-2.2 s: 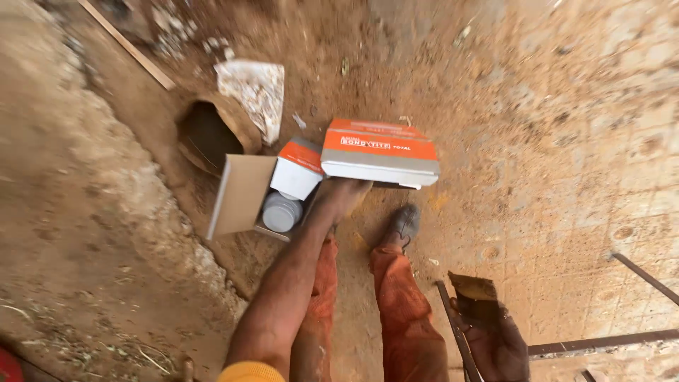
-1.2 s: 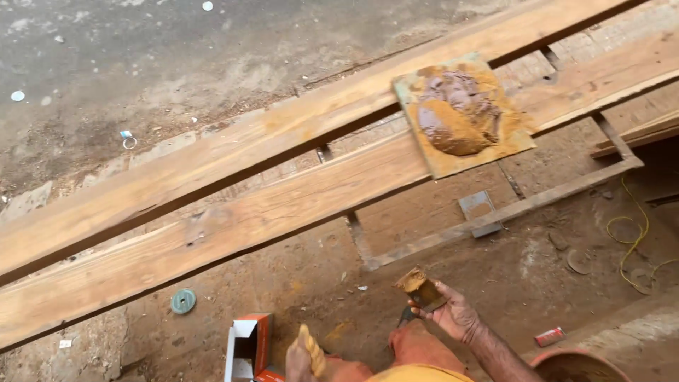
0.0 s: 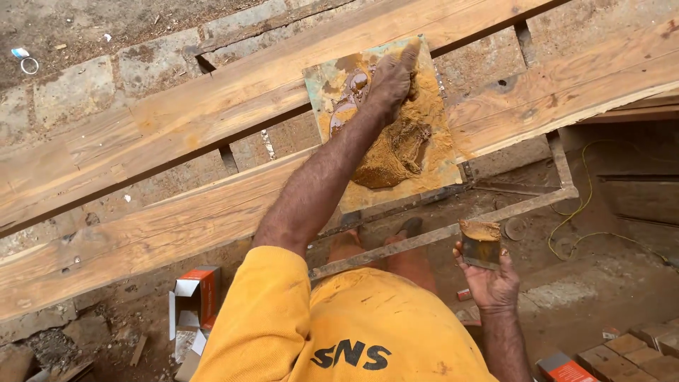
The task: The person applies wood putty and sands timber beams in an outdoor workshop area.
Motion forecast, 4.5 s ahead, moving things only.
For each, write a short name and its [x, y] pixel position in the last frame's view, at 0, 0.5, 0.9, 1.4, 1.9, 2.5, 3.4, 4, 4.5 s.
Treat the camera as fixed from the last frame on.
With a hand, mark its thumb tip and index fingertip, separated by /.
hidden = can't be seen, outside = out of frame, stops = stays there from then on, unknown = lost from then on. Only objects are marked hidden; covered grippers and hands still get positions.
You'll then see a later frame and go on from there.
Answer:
metal putty scraper: [481, 245] [497, 192] [503, 148] [436, 118] [421, 120] [427, 115] [431, 142] [448, 153] [432, 128]
square mixing board with putty: [384, 125] [384, 125] [384, 125] [384, 125] [396, 117] [394, 112] [395, 119] [399, 133] [399, 119]
left hand: [417, 46]/[409, 70] [388, 32]/[378, 50] [362, 103]/[356, 102] [424, 197]/[417, 202] [418, 193]/[419, 200] [417, 188]/[415, 194] [417, 191]/[423, 200] stops
right hand: [506, 251]/[482, 233] [524, 192]/[498, 176] [522, 155]/[506, 140] [442, 127]/[438, 110] [429, 121]/[428, 117] [441, 146]/[436, 131] [437, 160]/[435, 151] [451, 160]/[446, 151] [444, 147]/[439, 132]

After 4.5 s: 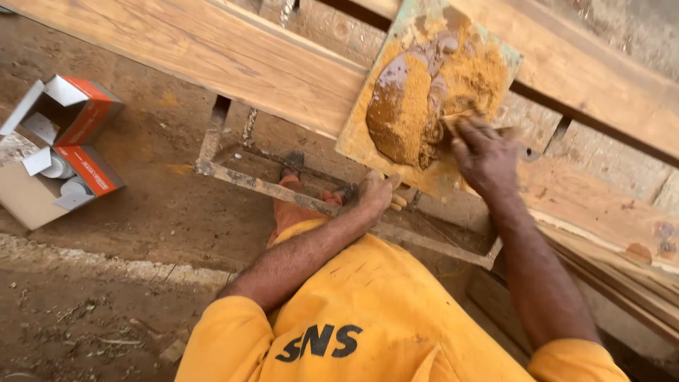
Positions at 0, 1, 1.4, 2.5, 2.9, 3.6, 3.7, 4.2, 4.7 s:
metal putty scraper: [458, 123] [441, 142] [450, 143] [536, 160] [570, 154] [584, 159] [585, 167] [534, 152] [551, 143]
square mixing board with putty: [430, 95] [410, 99] [417, 98] [424, 111] [419, 117] [418, 103] [413, 101] [414, 90] [418, 87]
left hand: [397, 179]/[390, 186] [368, 166]/[359, 170] [374, 166]/[360, 169] [381, 163]/[379, 166] [377, 167]/[375, 169] [374, 163]/[373, 166] [366, 160]/[364, 162] stops
right hand: [456, 148]/[460, 132] [439, 164]/[441, 150] [460, 164]/[459, 153] [545, 185]/[540, 165] [554, 173]/[556, 161] [577, 179]/[575, 160] [581, 177]/[583, 160] [536, 159]/[534, 148] [554, 149]/[552, 148]

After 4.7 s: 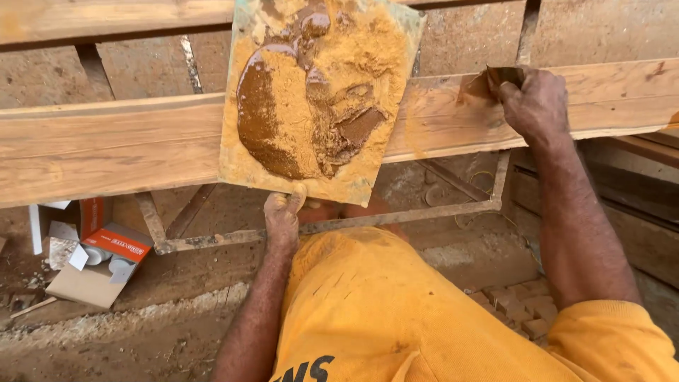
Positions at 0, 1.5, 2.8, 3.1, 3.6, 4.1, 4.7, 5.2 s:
metal putty scraper: [503, 81] [475, 83] [490, 100] [510, 106] [476, 97] [452, 110] [458, 92] [484, 143]
square mixing board with putty: [318, 95] [312, 91] [317, 102] [314, 104] [317, 96] [318, 105] [318, 100] [276, 114]
left hand: [300, 189]/[304, 192] [298, 186]/[307, 195] [299, 200]/[302, 203] [298, 200]/[294, 213] [302, 194]/[303, 210] [297, 200]/[298, 211] [299, 200]/[299, 207] [255, 214]/[252, 204]
right hand: [508, 89]/[507, 85] [482, 108]/[474, 92] [498, 109]/[483, 98] [505, 112]/[498, 100] [489, 106]/[483, 95] [467, 126]/[445, 102] [465, 103]/[461, 92] [484, 155]/[480, 135]

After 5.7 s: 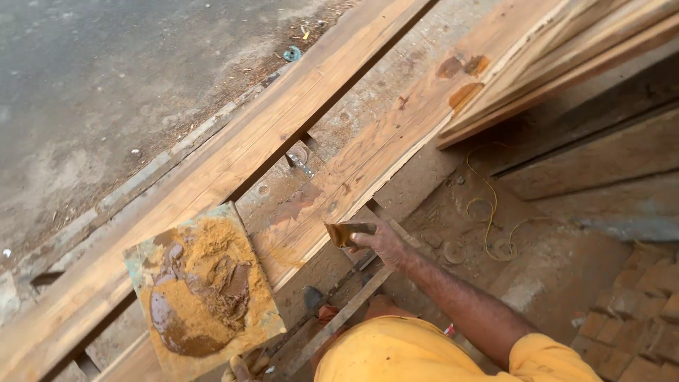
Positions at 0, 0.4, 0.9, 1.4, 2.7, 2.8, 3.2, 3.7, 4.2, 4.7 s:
metal putty scraper: [347, 233] [384, 204] [256, 291] outside outside outside outside outside outside outside
square mixing board with putty: [202, 292] [150, 318] stops
left hand: [235, 358]/[227, 352] [269, 379]/outside outside outside outside outside outside outside outside outside
right hand: [353, 239]/[343, 231] [391, 198]/[378, 187] [259, 290]/[246, 276] outside outside outside outside outside outside outside

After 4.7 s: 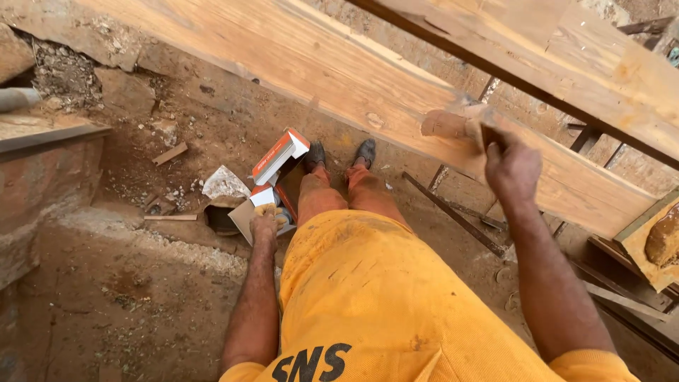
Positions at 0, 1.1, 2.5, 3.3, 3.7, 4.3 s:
metal putty scraper: [488, 138] [411, 94] [429, 143] [450, 147] [447, 134] [509, 181]
left hand: [272, 207]/[274, 207] [254, 211]/[257, 211] [267, 208]/[268, 209] [261, 199]/[262, 200] [268, 201]/[270, 204] [265, 186]/[266, 187]
right hand: [481, 144]/[476, 135] [430, 99]/[406, 110] [445, 150]/[440, 136] [462, 164]/[453, 145] [453, 142]/[450, 129] [514, 184]/[521, 174]

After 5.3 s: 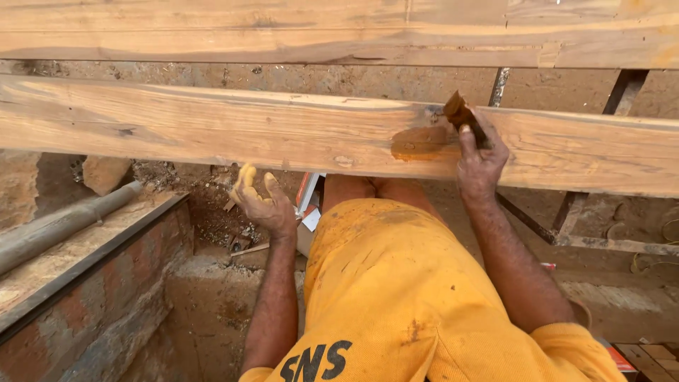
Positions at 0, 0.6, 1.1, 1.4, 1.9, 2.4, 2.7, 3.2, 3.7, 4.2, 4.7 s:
metal putty scraper: [465, 118] [444, 131] [478, 136] [480, 88] [467, 101] [481, 115] [433, 108] [448, 111] [493, 91] [514, 112] [456, 102]
left hand: [265, 173]/[257, 171] [264, 131]/[246, 127] [266, 131]/[249, 129] [263, 130]/[246, 129] [256, 128]/[244, 129] [258, 122]/[245, 120] stops
right hand: [463, 128]/[468, 113] [456, 138]/[442, 124] [485, 137]/[478, 129] [489, 92]/[478, 87] [480, 97]/[463, 104] [486, 132]/[486, 118] [436, 121]/[436, 107] [457, 122]/[443, 108] [504, 90]/[496, 86] [535, 108]/[523, 109] [463, 118]/[462, 97]

